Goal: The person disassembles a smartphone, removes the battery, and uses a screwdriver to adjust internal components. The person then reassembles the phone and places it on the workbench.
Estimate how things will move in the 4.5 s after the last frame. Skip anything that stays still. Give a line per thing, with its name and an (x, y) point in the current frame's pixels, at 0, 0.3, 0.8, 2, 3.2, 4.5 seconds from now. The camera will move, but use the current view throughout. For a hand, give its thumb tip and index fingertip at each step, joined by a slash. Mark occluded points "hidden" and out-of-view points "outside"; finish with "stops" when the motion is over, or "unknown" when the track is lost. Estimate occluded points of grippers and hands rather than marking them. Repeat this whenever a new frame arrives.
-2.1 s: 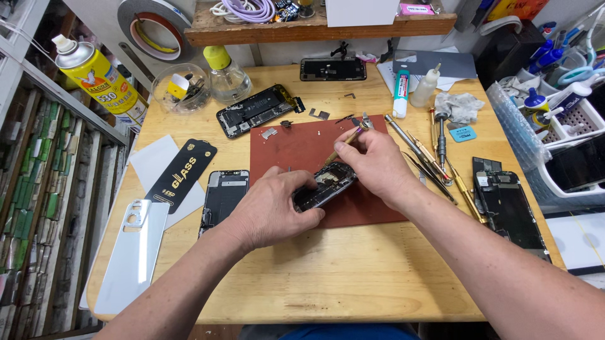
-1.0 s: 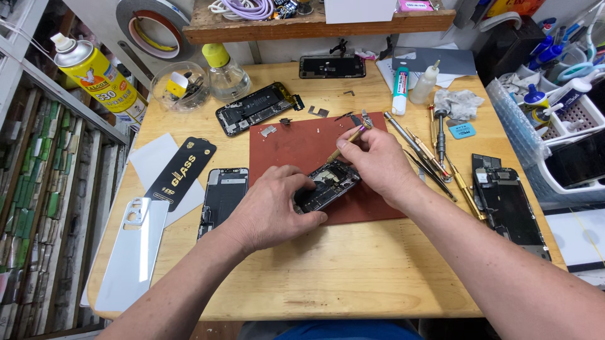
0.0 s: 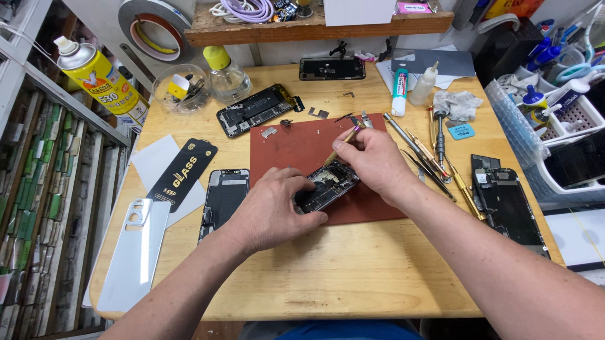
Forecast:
left hand: (320, 220)/(306, 190) (320, 220)/(308, 189) (321, 220)/(308, 189) (317, 183)/(302, 167) (314, 168)/(314, 166) (313, 168)/(312, 167)
right hand: (336, 145)/(336, 148) (337, 144)/(335, 146) (340, 144)/(338, 146) (350, 136)/(347, 139) stops

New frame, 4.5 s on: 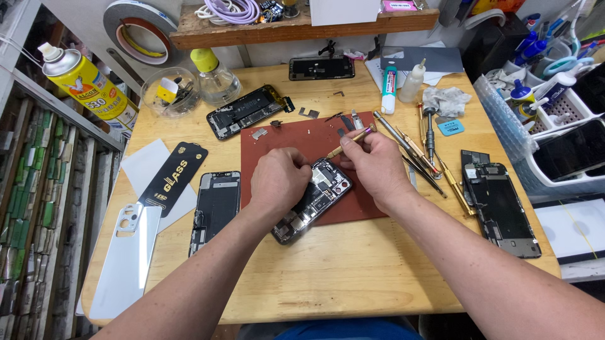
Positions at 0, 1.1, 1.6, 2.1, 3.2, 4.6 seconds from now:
gold precision screwdriver with purple band: (347, 144) (345, 144) (353, 141) (349, 140) (367, 120) (337, 144)
left hand: (306, 169)/(305, 168) (309, 167)/(308, 167) (311, 166)/(307, 168) (313, 167)/(305, 170) (314, 166)/(309, 171) (302, 154)/(294, 151)
right hand: (344, 139)/(342, 142) (342, 141)/(339, 142) (352, 131)/(348, 140) (343, 135)/(344, 138) (362, 119)/(361, 122) (335, 136)/(334, 145)

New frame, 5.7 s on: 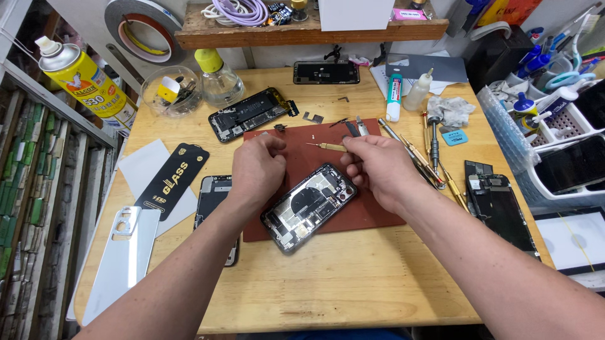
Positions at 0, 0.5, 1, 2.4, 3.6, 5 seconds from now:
gold precision screwdriver with purple band: (338, 148) (325, 147) (330, 147) (331, 149) (336, 164) (359, 186)
left hand: (279, 154)/(284, 146) (275, 133)/(291, 137) (281, 134)/(288, 134) (282, 132)/(285, 133) (301, 130)/(308, 134) (315, 170)/(310, 167)
right hand: (347, 140)/(347, 148) (340, 142)/(339, 149) (334, 143)/(330, 148) (331, 145)/(329, 148) (331, 165)/(330, 163) (350, 183)/(356, 181)

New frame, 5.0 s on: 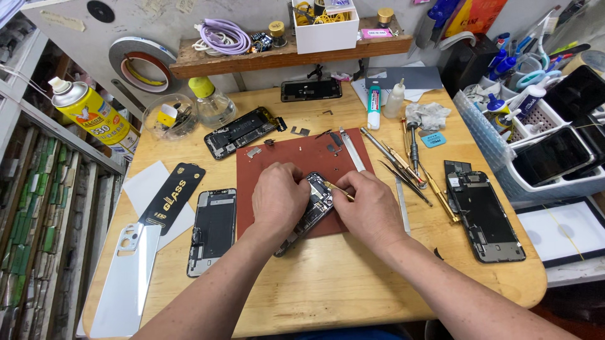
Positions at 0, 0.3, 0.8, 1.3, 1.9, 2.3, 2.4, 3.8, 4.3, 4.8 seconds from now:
right hand: (335, 191)/(341, 189) (334, 192)/(340, 192) (333, 193)/(340, 194) (332, 193)/(339, 193) (330, 191)/(338, 186) (332, 193)/(336, 185) (330, 192)/(334, 187) (326, 188)/(338, 189) (323, 191)/(336, 179) (325, 187)/(338, 188)

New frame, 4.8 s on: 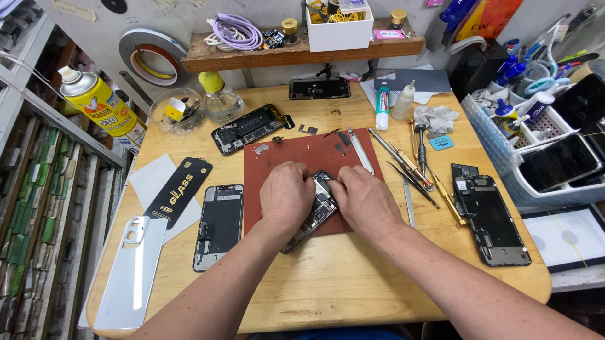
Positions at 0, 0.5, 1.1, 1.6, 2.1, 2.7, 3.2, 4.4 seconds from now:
gold precision screwdriver with purple band: (343, 189) (344, 187) (343, 187) (348, 188) (351, 171) (320, 171) (307, 160) (307, 160)
left hand: (308, 179)/(306, 181) (308, 179)/(306, 181) (308, 178)/(305, 180) (307, 177)/(304, 177) (273, 156)/(276, 150) (268, 170)/(271, 157) (269, 149)/(281, 147) (268, 146)/(281, 144)
right hand: (331, 184)/(344, 186) (332, 187)/(342, 182) (331, 187)/(340, 186) (334, 185)/(344, 185) (344, 170)/(344, 169) (312, 169)/(314, 167) (299, 159)/(299, 158) (297, 157)/(296, 158)

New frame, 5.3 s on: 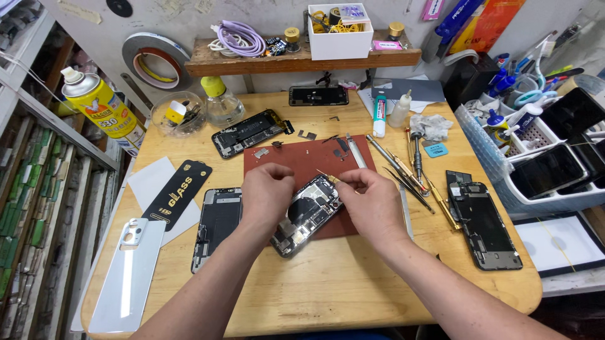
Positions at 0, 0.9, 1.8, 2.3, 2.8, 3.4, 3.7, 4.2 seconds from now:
gold precision screwdriver with purple band: (343, 184) (341, 199) (341, 200) (341, 199) (341, 200) (334, 197) stops
left hand: (290, 178)/(291, 175) (301, 189)/(302, 185) (301, 190)/(307, 181) (302, 189)/(308, 182) (302, 190)/(308, 182) (297, 188)/(301, 180) stops
right hand: (338, 183)/(340, 179) (332, 197)/(336, 195) (332, 197)/(337, 195) (332, 195)/(335, 194) (332, 197)/(335, 194) (329, 200)/(330, 190) stops

